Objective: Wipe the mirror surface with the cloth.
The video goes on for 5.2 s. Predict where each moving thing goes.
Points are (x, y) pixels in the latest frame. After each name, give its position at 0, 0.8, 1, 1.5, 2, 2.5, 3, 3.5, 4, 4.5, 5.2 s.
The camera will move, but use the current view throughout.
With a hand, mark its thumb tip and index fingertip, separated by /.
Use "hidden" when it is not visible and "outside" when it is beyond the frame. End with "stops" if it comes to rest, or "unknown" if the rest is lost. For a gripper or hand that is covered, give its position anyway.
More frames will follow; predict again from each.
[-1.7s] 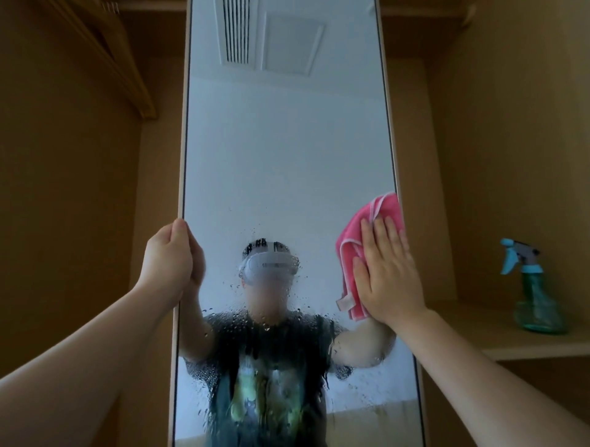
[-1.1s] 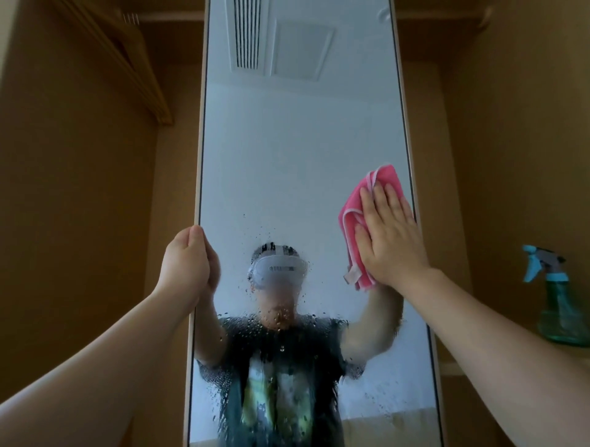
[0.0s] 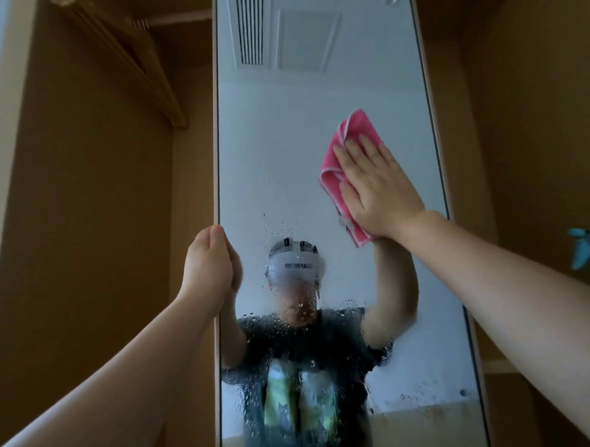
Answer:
pink cleaning cloth: (356, 177) (368, 274) (356, 247) (329, 148) (325, 180) (321, 287) (316, 254) (288, 157) (281, 207) (283, 287) (254, 181)
left hand: (211, 226)/(228, 246) (210, 226)/(227, 246) (209, 225)/(227, 245) (209, 224)/(226, 244) (206, 220)/(224, 242) (209, 222)/(225, 243) (210, 261)/(220, 287) (210, 271)/(221, 298) stops
right hand: (342, 182)/(340, 146) (341, 275)/(342, 235) (336, 246)/(336, 207) (312, 142)/(318, 106) (302, 184)/(301, 146) (292, 295)/(291, 251) (289, 253)/(290, 214) (259, 153)/(265, 117) (252, 215)/(251, 178) (249, 296)/(250, 252) (219, 178)/(221, 143)

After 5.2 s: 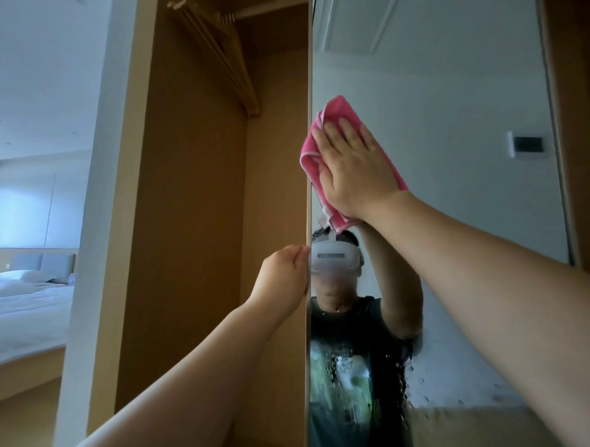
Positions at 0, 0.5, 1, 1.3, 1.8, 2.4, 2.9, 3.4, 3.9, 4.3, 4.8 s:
pink cleaning cloth: (347, 162) (348, 182) (348, 260) (347, 258) (346, 257) (345, 319) (347, 397) (365, 385) (409, 315) (416, 335) (434, 408)
left hand: (304, 245)/(311, 269) (304, 247)/(308, 272) (299, 269)/(313, 278) (301, 319)/(320, 280) (290, 369)/(316, 340) (302, 374)/(322, 345) (296, 378)/(319, 343) (303, 335)/(320, 344) (306, 334)/(316, 348) (304, 332)/(312, 350) (302, 330)/(312, 348)
right hand: (317, 158)/(317, 126) (317, 186)/(317, 152) (312, 263)/(315, 225) (317, 261)/(314, 222) (314, 263)/(315, 223) (307, 325)/(316, 279) (313, 408)/(318, 357) (332, 390)/(330, 340) (379, 316)/(380, 275) (385, 337)/(390, 294) (403, 412)/(402, 361)

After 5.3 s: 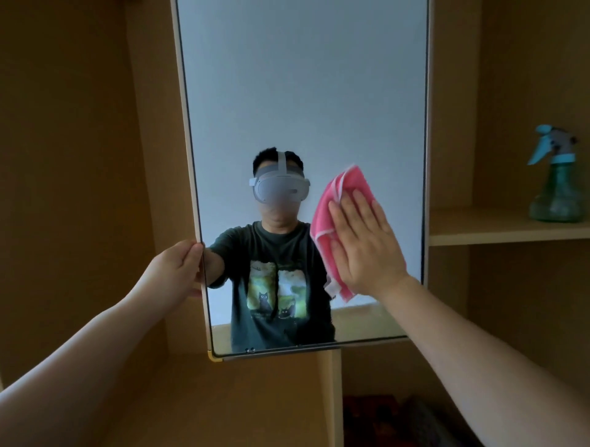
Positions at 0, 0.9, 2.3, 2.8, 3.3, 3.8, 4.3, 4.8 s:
pink cleaning cloth: (350, 232) (389, 265) (392, 284) (383, 296) (362, 300) (312, 310) (266, 317) (250, 330)
right hand: (329, 238)/(332, 198) (370, 264)/(388, 229) (374, 287)/(389, 251) (359, 296)/(386, 265) (337, 306)/(363, 270) (282, 328)/(297, 287) (238, 346)/(242, 303) (232, 359)/(216, 326)

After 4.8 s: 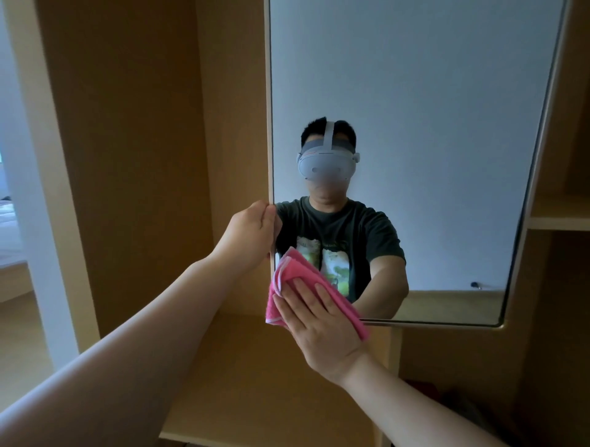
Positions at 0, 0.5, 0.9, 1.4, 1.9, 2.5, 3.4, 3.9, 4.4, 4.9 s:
pink cleaning cloth: (311, 297) (301, 325) (272, 303) outside outside outside outside outside outside outside
left hand: (268, 201)/(274, 223) (267, 203)/(271, 226) (249, 194)/(255, 193) outside outside outside outside outside unknown
right hand: (292, 322)/(279, 288) (284, 345)/(270, 324) (261, 277)/(251, 268) outside outside outside outside outside outside outside

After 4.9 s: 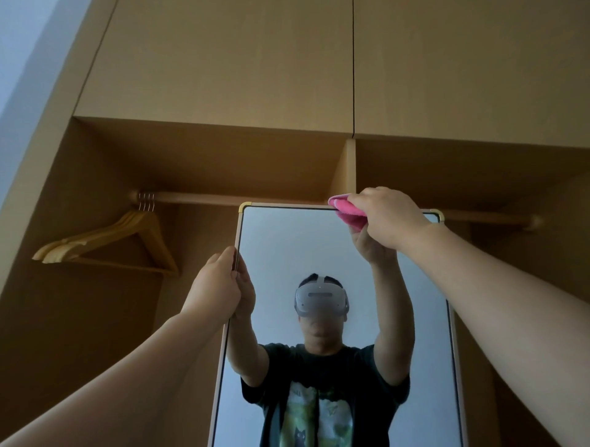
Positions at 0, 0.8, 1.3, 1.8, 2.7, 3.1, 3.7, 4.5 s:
pink cleaning cloth: (348, 206) (409, 209) (439, 238) (442, 272) (448, 325) (448, 340) (451, 373) (459, 442)
right hand: (358, 213)/(346, 198) (423, 216)/(408, 199) (431, 248)/(438, 218) (434, 279)/(444, 247) (432, 330)/(446, 305) (437, 357)/(444, 314) (446, 411)/(453, 353) outside/(460, 416)

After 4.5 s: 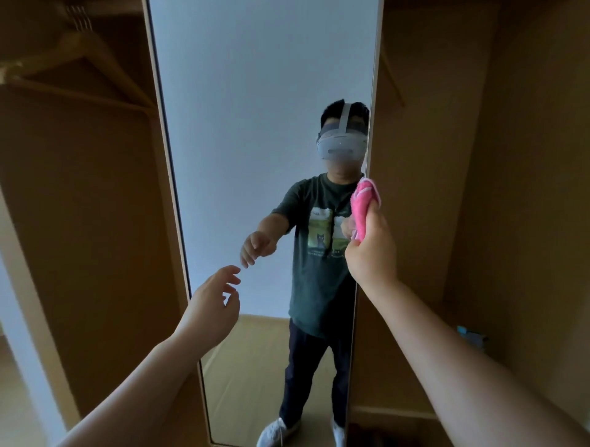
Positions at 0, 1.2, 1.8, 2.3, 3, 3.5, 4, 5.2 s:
pink cleaning cloth: (365, 206) (361, 261) (360, 290) (357, 305) (356, 334) (356, 350) (356, 370) (353, 415)
left hand: (232, 291)/(239, 268) (182, 313)/(188, 289) (192, 326)/(196, 290) (192, 340)/(198, 300) (194, 368)/(201, 324) (194, 380)/(202, 337) (197, 390)/(199, 352) (203, 420)/(208, 386)
right hand: (357, 239)/(370, 189) (352, 286)/(365, 244) (349, 314)/(363, 274) (341, 319)/(362, 287) (344, 351)/(359, 317) (342, 368)/(354, 345) (349, 389)/(347, 372) (352, 437)/(344, 435)

